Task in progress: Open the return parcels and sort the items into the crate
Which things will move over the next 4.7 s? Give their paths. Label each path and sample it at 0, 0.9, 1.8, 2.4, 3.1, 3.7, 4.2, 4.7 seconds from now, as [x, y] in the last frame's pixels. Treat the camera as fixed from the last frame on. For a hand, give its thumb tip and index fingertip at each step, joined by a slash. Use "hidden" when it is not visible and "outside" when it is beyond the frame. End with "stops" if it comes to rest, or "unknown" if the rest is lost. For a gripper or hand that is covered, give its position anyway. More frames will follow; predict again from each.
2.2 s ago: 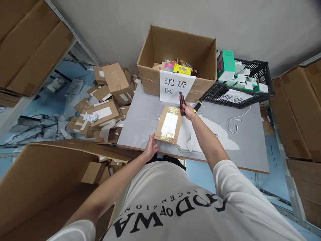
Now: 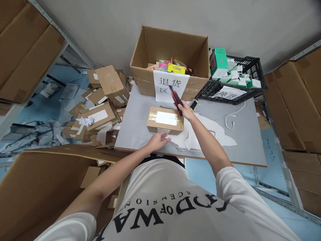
red and black utility knife: [177, 100] [198, 130] [196, 131] [194, 143] [203, 143] [192, 138] [189, 147] [189, 147]
left hand: [171, 138]/[168, 131] [169, 130]/[164, 113] [168, 132]/[163, 114] [168, 133]/[163, 114] [168, 133]/[163, 115] [163, 138]/[166, 127] [165, 142]/[166, 128] [164, 145]/[165, 128]
right hand: [177, 105]/[177, 104] [193, 132]/[192, 126] [194, 139]/[192, 132] [194, 145]/[192, 138] [203, 146]/[205, 139] [190, 142]/[193, 135] [183, 123]/[188, 114] [169, 123]/[167, 114]

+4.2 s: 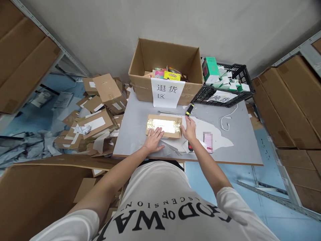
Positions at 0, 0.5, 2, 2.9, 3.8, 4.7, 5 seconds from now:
left hand: [164, 146]/[165, 132] [164, 149]/[164, 132] [148, 136]/[151, 116] [144, 132]/[151, 117] [168, 131]/[166, 124] [154, 141]/[147, 117] [154, 142]/[147, 117]
right hand: [181, 127]/[185, 118] [167, 127]/[165, 118] [167, 135]/[165, 122] [167, 148]/[163, 139] [166, 130]/[168, 123] [175, 134]/[178, 119] [168, 129]/[157, 124]

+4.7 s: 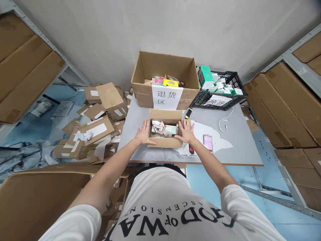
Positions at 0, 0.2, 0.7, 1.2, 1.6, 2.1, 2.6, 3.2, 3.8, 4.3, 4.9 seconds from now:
crumpled white packing paper: [158, 127] [158, 127] [155, 126] [163, 123] [169, 122] [134, 114] [121, 133] [109, 150] stops
green and white product box: [171, 130] [171, 130] [171, 130] [171, 130] [171, 130] [171, 130] [163, 128] [165, 128] [165, 126] [167, 124] [184, 123]
left hand: [156, 144]/[149, 121] [156, 145]/[149, 121] [157, 143]/[148, 122] [158, 137]/[149, 121] [168, 130]/[162, 118] [131, 117]/[127, 114] unknown
right hand: [176, 136]/[178, 122] [169, 132]/[158, 127] [163, 131]/[155, 131] [164, 126]/[164, 122] [170, 124]/[170, 120] [158, 126]/[159, 118] [174, 133]/[173, 129] [173, 129]/[171, 125] [171, 130]/[168, 119] [168, 131]/[168, 113] [186, 131]/[188, 110]

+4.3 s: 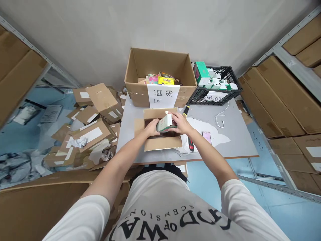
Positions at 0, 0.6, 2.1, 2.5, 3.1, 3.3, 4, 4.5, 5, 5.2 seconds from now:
small cardboard parcel with white label: [161, 131] [161, 130] [159, 117] stops
green and white product box: [166, 124] [186, 125] [179, 140] [179, 140] [177, 140] [176, 140] [176, 140] [176, 140] [180, 143] hidden
cream bottle with metal lid and strap: hidden hidden hidden [178, 139] [178, 140] [177, 139] [180, 137] [184, 136] [192, 131] [186, 133]
left hand: [160, 133]/[161, 124] [165, 146]/[165, 136] [177, 147]/[181, 143] [178, 146]/[176, 137] [179, 147]/[175, 136] [179, 147]/[175, 137] [181, 146]/[175, 135] [181, 145]/[174, 135] [185, 151]/[169, 130] [189, 150]/[179, 130]
right hand: [168, 132]/[167, 112] [187, 131]/[188, 109] [178, 147]/[178, 133] [182, 144]/[179, 137] [179, 142]/[179, 137] [176, 142]/[180, 134] [182, 140]/[181, 133] [189, 136]/[187, 127] [199, 119]/[199, 114] [192, 118]/[192, 116]

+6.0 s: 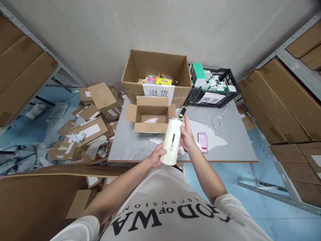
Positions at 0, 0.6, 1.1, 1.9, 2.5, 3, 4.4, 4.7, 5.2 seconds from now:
cream bottle with metal lid and strap: [172, 141] [173, 136] [173, 139] [174, 135] [173, 134] [172, 137] [174, 136] [171, 136] [169, 137]
left hand: [169, 152]/[177, 142] [174, 154]/[167, 137] [165, 151]/[174, 144] [168, 152]/[168, 139] [172, 154]/[166, 136] [162, 148]/[169, 142] [170, 145]/[168, 132] stops
right hand: [181, 125]/[185, 115] [182, 123]/[191, 114] [186, 123]/[180, 115] [190, 121]/[183, 112] [183, 120]/[182, 115] [186, 121]/[181, 112] [174, 143]/[183, 125] [169, 141]/[177, 128] [167, 142]/[172, 132]

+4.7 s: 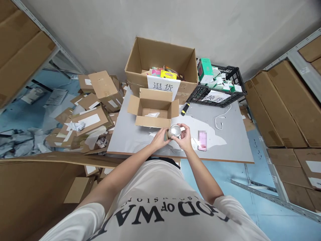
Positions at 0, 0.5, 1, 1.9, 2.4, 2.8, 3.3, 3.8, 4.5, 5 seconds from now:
green and white product box: [168, 135] [167, 135] [168, 135] [170, 133] [171, 134] [170, 134] [169, 133] [172, 134] [247, 68] [222, 72]
left hand: [171, 140]/[170, 129] [169, 139]/[170, 129] [169, 139]/[169, 131] [170, 140]/[166, 128] [169, 140]/[170, 135] [168, 139]/[171, 134] [167, 139]/[168, 135] [162, 133]/[162, 128] [162, 129]/[160, 124] [160, 132]/[157, 127]
right hand: [172, 138]/[180, 125] [169, 138]/[174, 129] [168, 139]/[174, 127] [171, 139]/[177, 126] [173, 140]/[176, 133] [171, 142]/[170, 133] [168, 141]/[167, 134] [172, 139]/[172, 132] [247, 73]/[256, 71] [220, 81]/[225, 76]

